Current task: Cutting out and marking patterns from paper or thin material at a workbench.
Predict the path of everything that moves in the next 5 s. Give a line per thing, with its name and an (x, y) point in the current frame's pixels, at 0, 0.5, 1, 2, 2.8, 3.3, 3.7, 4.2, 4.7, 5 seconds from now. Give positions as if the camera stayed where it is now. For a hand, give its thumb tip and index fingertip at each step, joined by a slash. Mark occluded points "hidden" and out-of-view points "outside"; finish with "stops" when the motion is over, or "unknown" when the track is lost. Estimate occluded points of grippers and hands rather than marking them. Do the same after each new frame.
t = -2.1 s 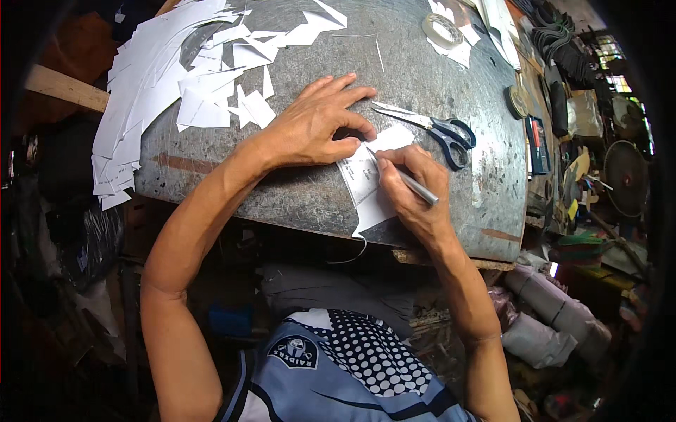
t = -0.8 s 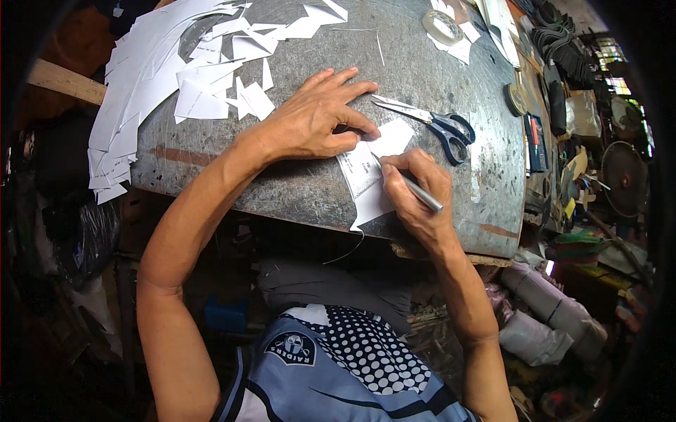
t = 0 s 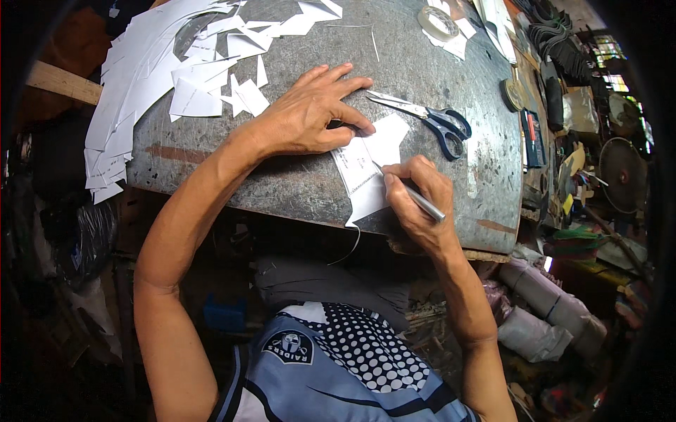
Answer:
silver craft knife: (415, 196) (419, 203) (422, 205) (406, 234) (435, 327) (417, 312) (403, 236) (370, 182) (429, 194) (421, 199)
irregular white paper offcut: (386, 148) (386, 148) (386, 148) (402, 182) (442, 306) hidden hidden hidden hidden hidden
left hand: (343, 135)/(363, 127) (341, 134)/(362, 127) (342, 133)/(362, 126) (343, 129)/(358, 112) (336, 127)/(352, 109) (340, 127)/(352, 116) (341, 134)/(352, 121) unknown
right hand: (392, 182)/(391, 177) (396, 189)/(394, 183) (400, 192)/(399, 187) (394, 214)/(396, 193) (417, 300)/(427, 294) (389, 292)/(395, 290) (384, 225)/(390, 207) (350, 177)/(351, 162) (405, 173)/(404, 161) (397, 181)/(396, 166)

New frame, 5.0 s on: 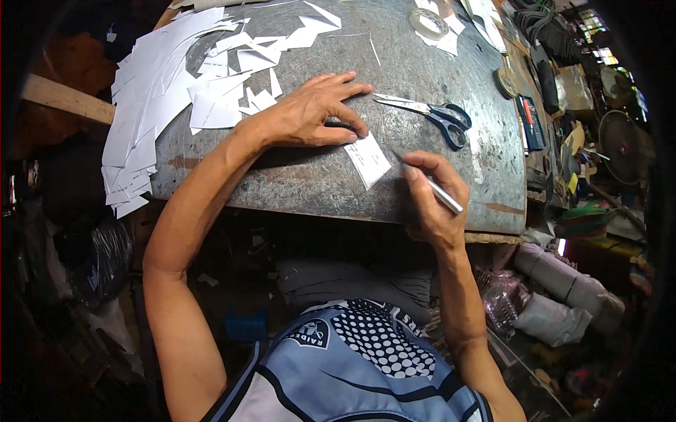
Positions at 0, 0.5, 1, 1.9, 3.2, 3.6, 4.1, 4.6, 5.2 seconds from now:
silver craft knife: (433, 187) (416, 234) (397, 221) (435, 192) (428, 186) (410, 200) (408, 205) (445, 191) (434, 158)
small white paper pattern piece: (368, 159) (370, 159) (366, 156) (346, 130) (356, 134) (383, 147) stops
left hand: (351, 143)/(358, 133) (345, 146)/(367, 132) (341, 151)/(370, 134) (335, 124)/(344, 92) (350, 125)/(344, 108) (366, 133)/(368, 113) (348, 141)/(356, 127) (364, 164)/(371, 152) (369, 161)/(375, 147)
right hand: (409, 172)/(406, 159) (401, 214)/(399, 196) (384, 206)/(384, 187) (421, 177)/(422, 158) (416, 178)/(417, 156) (400, 187)/(402, 163) (395, 189)/(396, 166) (424, 179)/(428, 155) (417, 148)/(414, 136)

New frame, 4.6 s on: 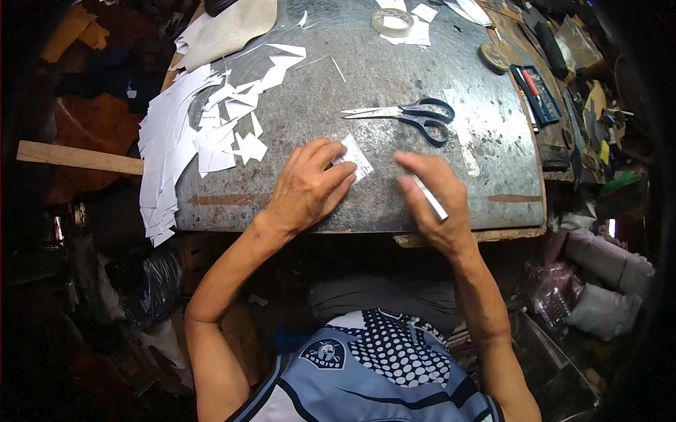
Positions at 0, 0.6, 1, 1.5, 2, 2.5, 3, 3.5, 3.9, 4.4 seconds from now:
silver craft knife: (426, 193) (409, 161) (400, 156) (427, 159) (416, 163) (388, 160) (386, 163) (387, 164) stops
left hand: (349, 180)/(353, 167) (353, 176)/(355, 161) (356, 178)/(357, 162) (335, 161)/(337, 148) (353, 177)/(350, 158) (355, 179)/(353, 158) (356, 179)/(351, 160) (356, 179)/(354, 157) stops
right hand: (402, 184)/(400, 159) (388, 155)/(385, 143) (382, 150)/(380, 135) (409, 153)/(405, 137) (398, 156)/(396, 140) (370, 156)/(370, 140) (368, 157)/(366, 141) stops

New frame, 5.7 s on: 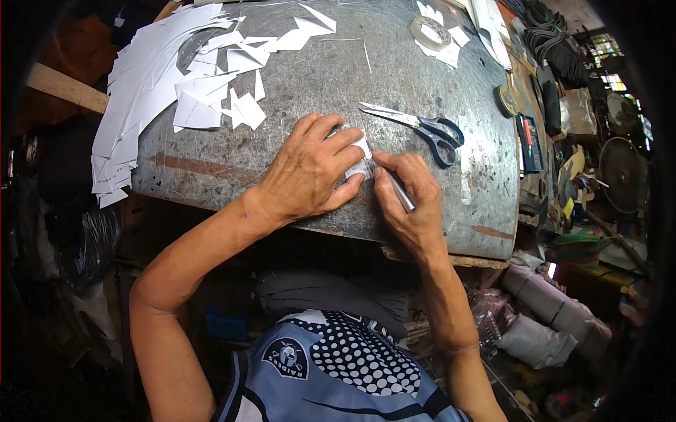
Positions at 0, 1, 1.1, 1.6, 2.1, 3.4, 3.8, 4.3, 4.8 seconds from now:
silver craft knife: (396, 188) (398, 191) (398, 192) (401, 199) (402, 203) (404, 219) (401, 215) (399, 196) (385, 196)
left hand: (354, 178)/(358, 153) (354, 178)/(357, 155) (354, 178)/(357, 155) (356, 178)/(356, 156) (353, 177)/(354, 156) (353, 177)/(354, 156) (354, 177)/(361, 141) (349, 169)/(359, 127) (349, 171)/(358, 118)
right hand: (380, 174)/(380, 157) (381, 177)/(381, 161) (382, 178)/(381, 162) (384, 184)/(384, 170) (386, 188)/(385, 175) (393, 208)/(392, 196) (390, 206)/(388, 191) (391, 190)/(395, 171) (376, 190)/(378, 176)

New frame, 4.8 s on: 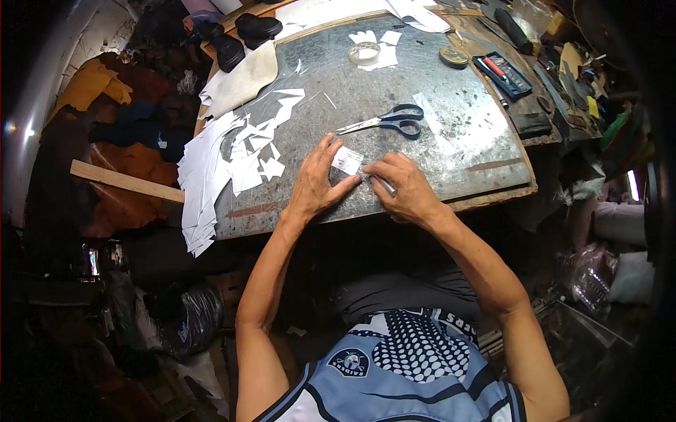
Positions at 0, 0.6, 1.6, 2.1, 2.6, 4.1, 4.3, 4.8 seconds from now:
silver craft knife: (382, 183) (362, 162) (357, 158) (358, 144) (356, 156) (373, 166) (369, 171) (362, 190)
small white paper pattern piece: (348, 160) (318, 146) (296, 156) (305, 163) (311, 164) (321, 166) (317, 170) (322, 186)
left hand: (355, 179)/(340, 142) (322, 155)/(316, 137) (289, 152)/(294, 136) (298, 166)/(313, 170) (308, 168)/(321, 173) (315, 178)/(316, 165) (314, 185)/(320, 172) (319, 202)/(326, 189)
right hand: (374, 181)/(369, 171) (349, 165)/(340, 149) (330, 157)/(334, 158) (333, 145)/(334, 161) (329, 160)/(335, 175) (344, 165)/(344, 172) (340, 173)/(340, 179) (342, 184)/(343, 188)

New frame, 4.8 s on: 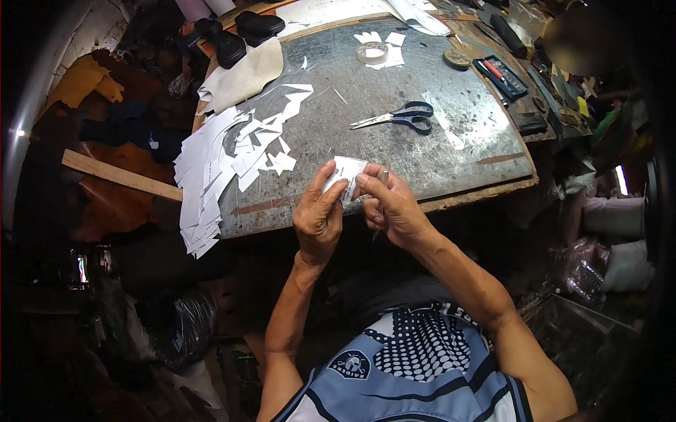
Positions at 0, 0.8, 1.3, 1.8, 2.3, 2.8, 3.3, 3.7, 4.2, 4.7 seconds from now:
silver craft knife: (382, 181) (444, 219) (431, 236) (430, 237) (432, 243) (431, 242) (430, 240) (425, 245) (421, 246) (419, 258)
small white paper pattern piece: (345, 175) (407, 221) (410, 238) (414, 243) (405, 244) (414, 244) (416, 245) (397, 256) (393, 261) (387, 255)
left hand: (336, 195)/(345, 180) (391, 222)/(393, 226) (405, 246)/(406, 234) (403, 253)/(409, 237) (402, 248)/(401, 241) (412, 259)/(409, 243) (418, 262)/(409, 240) (408, 264)/(399, 240) (392, 268)/(395, 245) (386, 262)/(388, 243)
right hand: (363, 175)/(361, 180) (421, 219)/(420, 222) (415, 238)/(406, 237) (416, 234)/(403, 232) (411, 249)/(408, 249) (414, 246)/(407, 246) (414, 244)/(407, 247) (408, 251)/(403, 249) (405, 254)/(400, 253) (400, 274)/(395, 255)

